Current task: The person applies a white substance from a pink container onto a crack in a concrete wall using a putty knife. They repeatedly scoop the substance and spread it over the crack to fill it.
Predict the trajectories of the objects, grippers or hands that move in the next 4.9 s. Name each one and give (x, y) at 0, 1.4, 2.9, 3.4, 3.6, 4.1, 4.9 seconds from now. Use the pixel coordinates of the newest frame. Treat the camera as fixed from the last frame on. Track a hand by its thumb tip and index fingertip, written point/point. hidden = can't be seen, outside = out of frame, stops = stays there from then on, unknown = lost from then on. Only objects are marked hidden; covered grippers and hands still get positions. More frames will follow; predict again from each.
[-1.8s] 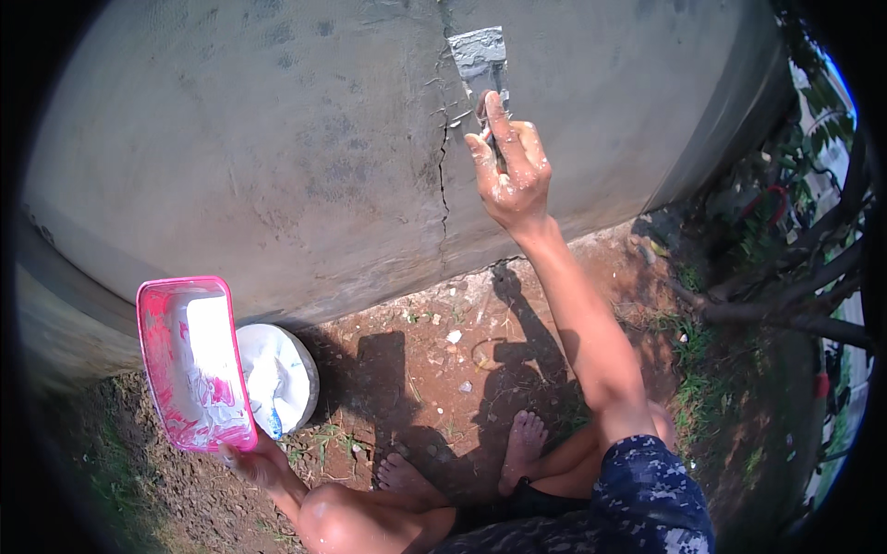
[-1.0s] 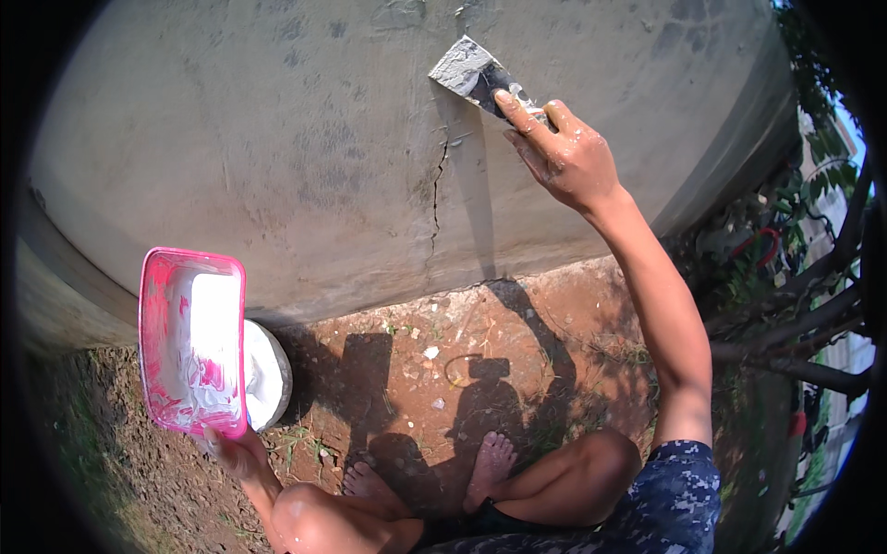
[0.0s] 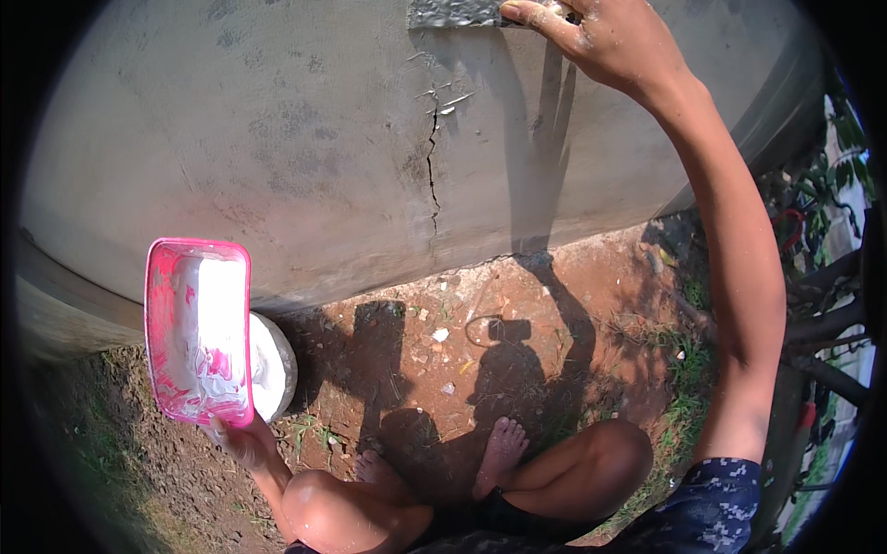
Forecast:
pink plastic container: (200, 332) (174, 348) (168, 343) (233, 341) (235, 341) (309, 347) (300, 319)
putty knife: (502, 12) (436, 59) (355, 265) (355, 282) (335, 298) (381, 288) (391, 273)
left hand: (209, 422)/(189, 385) (189, 432)/(178, 389) (184, 434)/(171, 384) (246, 434)/(195, 381) (262, 420)/(199, 366) (339, 424)/(254, 364) (285, 386)/(259, 341)
right hand: (527, 17)/(579, 32) (386, 135)/(436, 71) (352, 271)/(367, 223) (358, 313)/(352, 265) (385, 324)/(351, 283) (434, 323)/(385, 290) (397, 307)/(396, 261)

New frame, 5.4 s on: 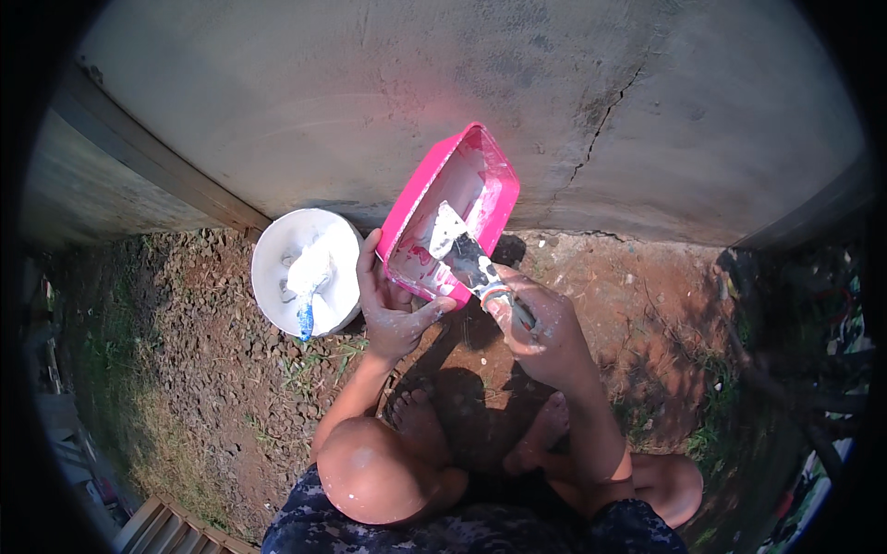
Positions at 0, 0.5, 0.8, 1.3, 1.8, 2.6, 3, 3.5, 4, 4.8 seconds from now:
pink plastic container: (449, 215) (432, 224) (402, 229) (365, 236) (374, 238) (381, 247) (385, 243) (397, 247) (421, 253) (395, 259)
putty knife: (478, 273) (581, 213) (595, 136) (565, 92) (581, 100) (557, 82) (608, 103) (649, 214) (641, 150) (569, 114)
left hand: (451, 307)/(372, 229) (404, 290)/(373, 239) (374, 294)/(349, 251) (338, 296)/(320, 261) (346, 297)/(325, 261) (359, 299)/(337, 260) (359, 303)/(332, 264) (373, 305)/(345, 264) (396, 312)/(365, 266) (375, 311)/(347, 273)
right hand: (502, 304)/(503, 267) (573, 239)/(584, 205) (552, 148)/(611, 138) (493, 96)/(578, 93) (516, 113)/(594, 104) (483, 93)/(571, 83) (539, 113)/(611, 108) (633, 221)/(625, 200) (640, 154)/(625, 169) (519, 111)/(586, 127)

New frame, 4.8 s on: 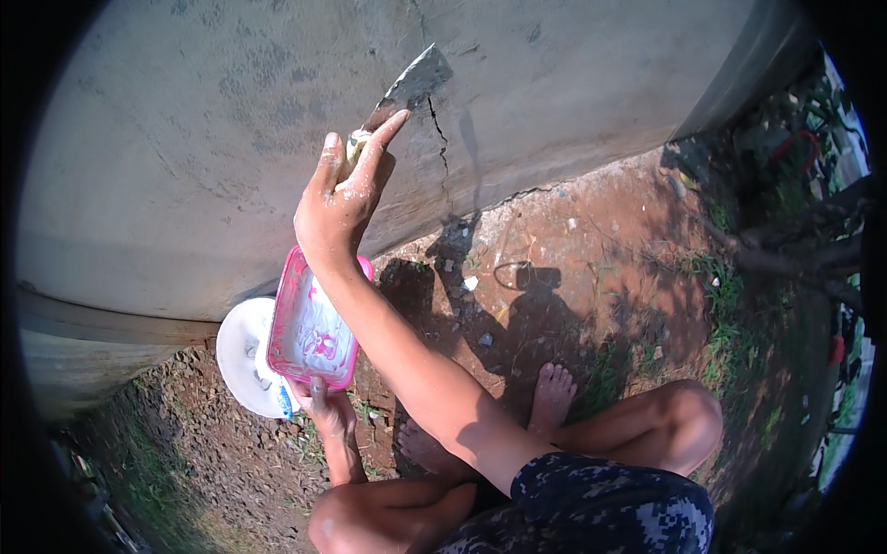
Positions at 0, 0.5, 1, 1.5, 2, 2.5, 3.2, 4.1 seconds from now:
pink plastic container: (316, 321) (317, 319) (325, 316) (330, 317) (325, 316) (292, 331) (304, 323) (322, 320)
putty knife: (383, 114) (395, 146) (443, 207) (443, 172) (459, 164) (373, 127) (356, 176) (452, 144)
left hand: (315, 379)/(286, 350) (317, 379)/(291, 350) (321, 379)/(292, 348) (325, 379)/(293, 347) (322, 377)/(288, 348) (294, 389)/(265, 365) (305, 381)/(279, 355) (319, 380)/(287, 350)
right hand: (330, 143)/(409, 116) (345, 162)/(422, 135) (425, 233)/(439, 196) (450, 170)/(436, 183) (448, 174)/(454, 152) (316, 153)/(384, 128) (331, 214)/(375, 166) (448, 160)/(438, 161)

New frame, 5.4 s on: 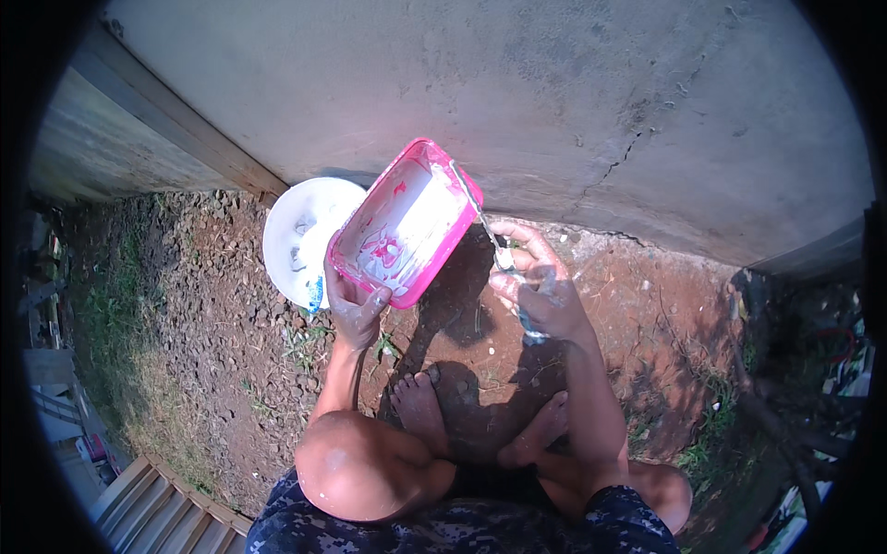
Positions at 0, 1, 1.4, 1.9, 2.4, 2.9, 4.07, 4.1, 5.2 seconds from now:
pink plastic container: (405, 224) (464, 251) (467, 258) (471, 272) (453, 251) (403, 246) (387, 254) (389, 254) (417, 222)
putty knife: (496, 244) (508, 283) (475, 296) (473, 298) (475, 298) (594, 193) (544, 167) (560, 168) (585, 144)
left hand: (391, 291)/(342, 233) (435, 320)/(396, 232) (435, 327)/(399, 234) (432, 335)/(407, 242) (411, 312)/(391, 246) (363, 300)/(346, 254) (360, 307)/(343, 263) (361, 307)/(343, 263) (390, 277)/(356, 221)
right hand: (495, 266)/(497, 226) (534, 304)/(525, 282) (501, 311)/(496, 296) (493, 318)/(492, 302) (497, 306)/(479, 308) (555, 202)/(598, 194) (508, 165)/(567, 161) (520, 167)/(578, 167) (578, 192)/(600, 135)

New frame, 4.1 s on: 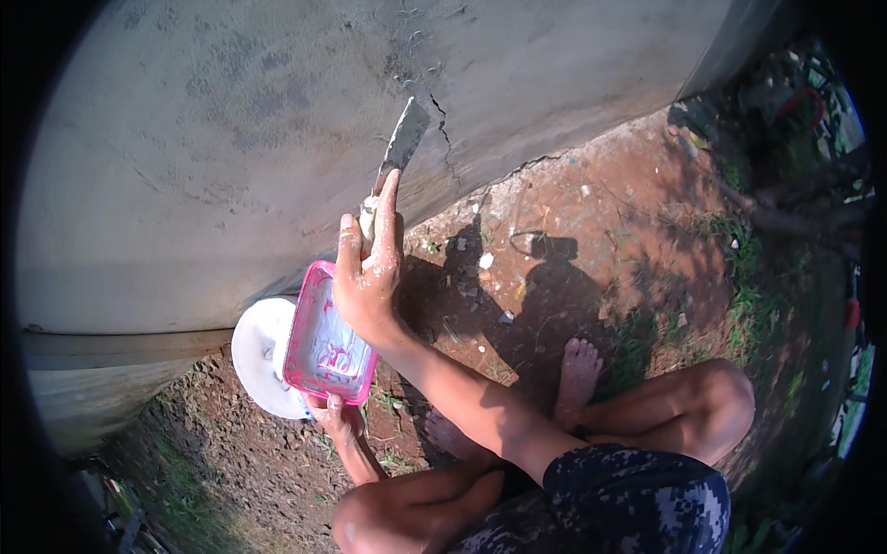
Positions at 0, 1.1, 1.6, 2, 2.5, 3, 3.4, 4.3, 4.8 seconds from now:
pink plastic container: (330, 335) (322, 303) (370, 251) (371, 268) (407, 254) (437, 262) (419, 278) (436, 297) (427, 274)
putty knife: (384, 177) (364, 153) (461, 197) (456, 193) (497, 221) (506, 236) (513, 251) (497, 277) (473, 300)
left hand: (334, 395)/(306, 365) (328, 364)/(283, 333) (357, 328)/(297, 261) (366, 345)/(292, 280) (400, 337)/(331, 271) (421, 328)/(371, 262) (398, 360)/(364, 290) (407, 378)/(372, 301) (425, 363)/(364, 291)
right hand: (348, 207)/(401, 161) (397, 197)/(368, 135) (505, 222)/(478, 204) (497, 203)/(461, 201) (531, 247)/(507, 217) (546, 261)/(523, 223) (552, 268)/(533, 231) (524, 289)/(514, 263) (479, 313)/(478, 296)

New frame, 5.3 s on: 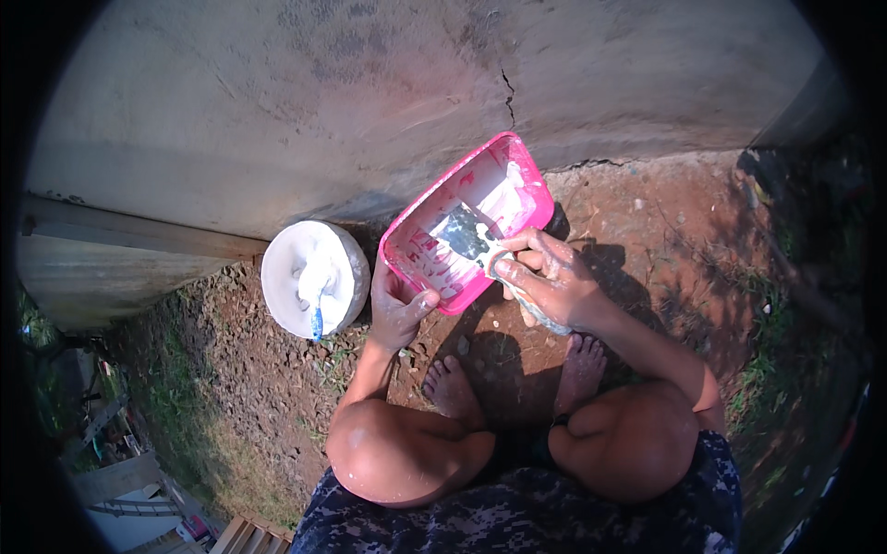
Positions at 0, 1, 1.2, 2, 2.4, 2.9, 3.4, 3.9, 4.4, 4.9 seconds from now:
pink plastic container: (467, 222) (339, 246) (325, 270) (322, 282) (324, 284) (326, 285) (324, 289) (326, 291) (332, 288) (339, 291)
putty knife: (492, 256) (498, 147) (471, 120) (448, 113) (445, 117) (445, 135) (479, 107) (451, 116) (407, 136) (531, 164)
left hand: (438, 297)/(408, 227) (314, 308)/(313, 282) (306, 327)/(302, 300) (304, 337)/(300, 313) (305, 338)/(302, 314) (307, 342)/(301, 317) (308, 343)/(301, 320) (310, 343)/(305, 321) (319, 341)/(309, 317) (327, 343)/(318, 322)
right hand: (502, 268)/(500, 256) (453, 170)/(505, 146) (421, 150)/(482, 125) (399, 150)/(460, 118) (397, 147)/(459, 116) (398, 147)/(461, 118) (411, 139)/(479, 115) (395, 159)/(451, 123) (374, 167)/(428, 122) (529, 167)/(519, 170)

